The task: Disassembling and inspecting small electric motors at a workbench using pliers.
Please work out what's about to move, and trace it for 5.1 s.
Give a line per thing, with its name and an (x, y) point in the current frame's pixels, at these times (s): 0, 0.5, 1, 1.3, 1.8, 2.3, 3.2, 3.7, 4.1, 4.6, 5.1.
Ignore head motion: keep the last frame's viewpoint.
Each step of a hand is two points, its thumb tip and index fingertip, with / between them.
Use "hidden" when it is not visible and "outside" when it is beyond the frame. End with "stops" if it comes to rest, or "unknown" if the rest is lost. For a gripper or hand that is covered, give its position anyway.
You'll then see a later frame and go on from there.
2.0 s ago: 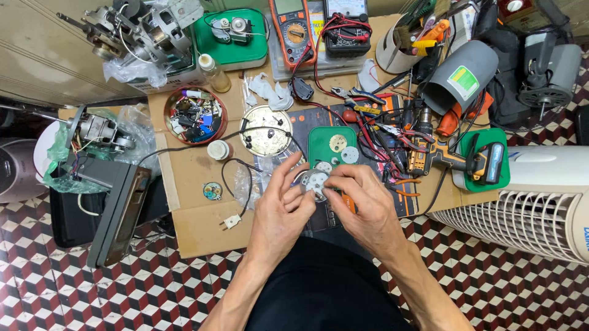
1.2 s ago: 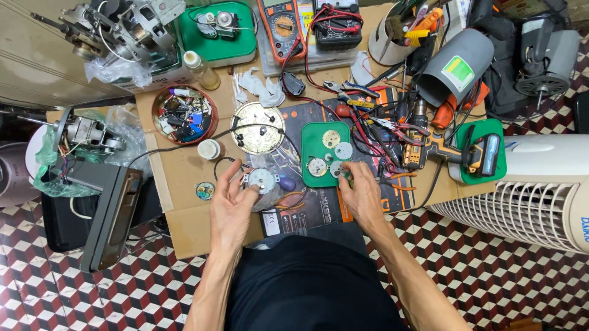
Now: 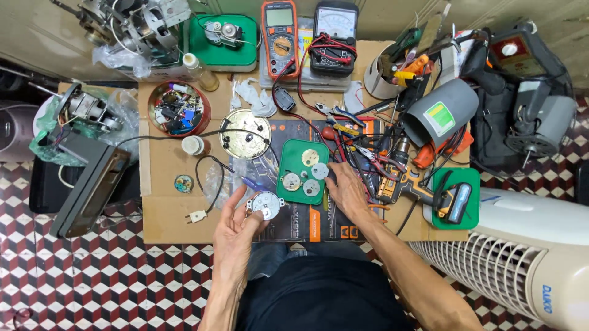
round silver motor housing with mounting tabs: (265, 205) (289, 228) (290, 229) (292, 232) (301, 237) (304, 237) (310, 237) (309, 230) (293, 197) (291, 158) (294, 161)
tiny metal motor part: hidden hidden hidden hidden hidden hidden hidden (321, 228) (327, 198) (354, 194) (350, 193)
left hand: (259, 215)/(244, 187) (284, 237)/(263, 211) (287, 237)/(263, 208) (288, 240)/(266, 212) (306, 241)/(278, 208) (311, 243)/(284, 205) (318, 240)/(293, 200) (313, 235)/(290, 199) (294, 203)/(287, 186) (288, 161)/(284, 147) (289, 162)/(285, 151)
right hand: (326, 180)/(330, 164) (321, 178)/(323, 157) (320, 178)/(324, 159) (321, 180)/(326, 157) (321, 238)/(316, 229) (324, 238)/(317, 229) (328, 237)/(325, 230) (330, 228)/(327, 222) (333, 202)/(332, 195) (360, 197)/(359, 194) (354, 195)/(354, 192)

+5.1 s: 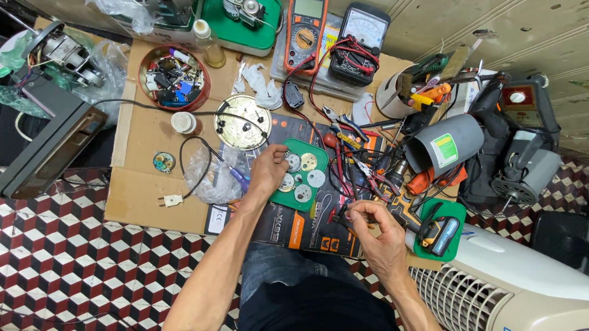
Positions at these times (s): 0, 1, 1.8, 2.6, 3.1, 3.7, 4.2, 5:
round silver motor housing with mounting tabs: (292, 163) (300, 174) stops
tiny metal motor part: (350, 211) (342, 216) (341, 224) (347, 226) (344, 224) (348, 219) stops
left hand: (286, 162)/(284, 149) (338, 230)/(340, 213) (334, 236)/(336, 226) (339, 236)/(339, 227) (342, 233)/(338, 223) (348, 229)/(339, 218) (347, 227)/(337, 214) (345, 225)/(334, 214)
right hand: (354, 214)/(354, 210) (350, 220)/(346, 213) (350, 230)/(344, 220) (354, 233)/(353, 226) (351, 230)/(351, 223) (353, 224)/(358, 214) (350, 222)/(357, 216) (349, 221)/(355, 214)

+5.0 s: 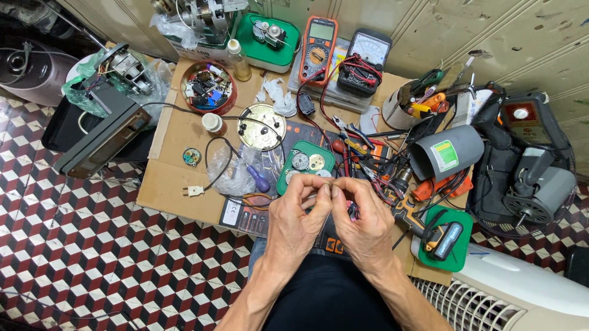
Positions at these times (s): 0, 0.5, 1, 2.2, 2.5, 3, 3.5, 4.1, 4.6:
left hand: (330, 190)/(322, 182) (325, 189)/(324, 184) (324, 192)/(324, 183) (324, 197)/(321, 186) (324, 198)/(321, 179) (325, 201)/(321, 189) (328, 198)/(325, 188) (323, 195)/(322, 187) (323, 196)/(323, 188)

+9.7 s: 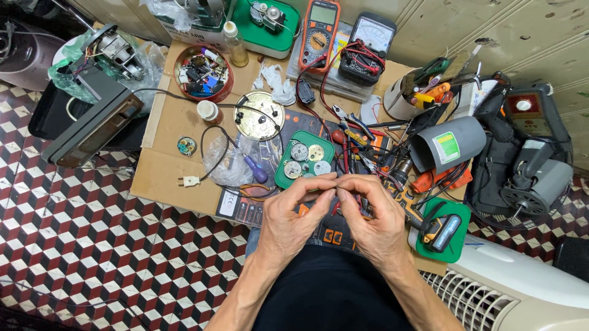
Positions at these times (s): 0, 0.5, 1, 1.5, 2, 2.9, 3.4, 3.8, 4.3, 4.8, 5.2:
round silver motor housing with mounting tabs: (299, 152) (299, 152) (299, 152) (299, 152) (294, 153) (307, 154) (303, 169) (297, 171) stops
tiny metal motor part: (336, 188) (334, 188) (282, 172) hidden hidden (297, 157) (293, 173) hidden hidden hidden hidden
left hand: (330, 194)/(329, 183) (326, 195)/(331, 184) (276, 173)/(283, 172) (281, 150)/(281, 151) (288, 149)/(288, 153) (293, 161)/(291, 153) (290, 174)/(288, 174) (286, 175)/(284, 177) stops
right hand: (342, 192)/(344, 184) (338, 192)/(344, 183) (332, 175)/(335, 169) (289, 164)/(311, 140) (291, 160)/(303, 143) (299, 171)/(315, 131) (299, 187)/(307, 146) (294, 189)/(301, 148) (291, 193)/(297, 148) stops

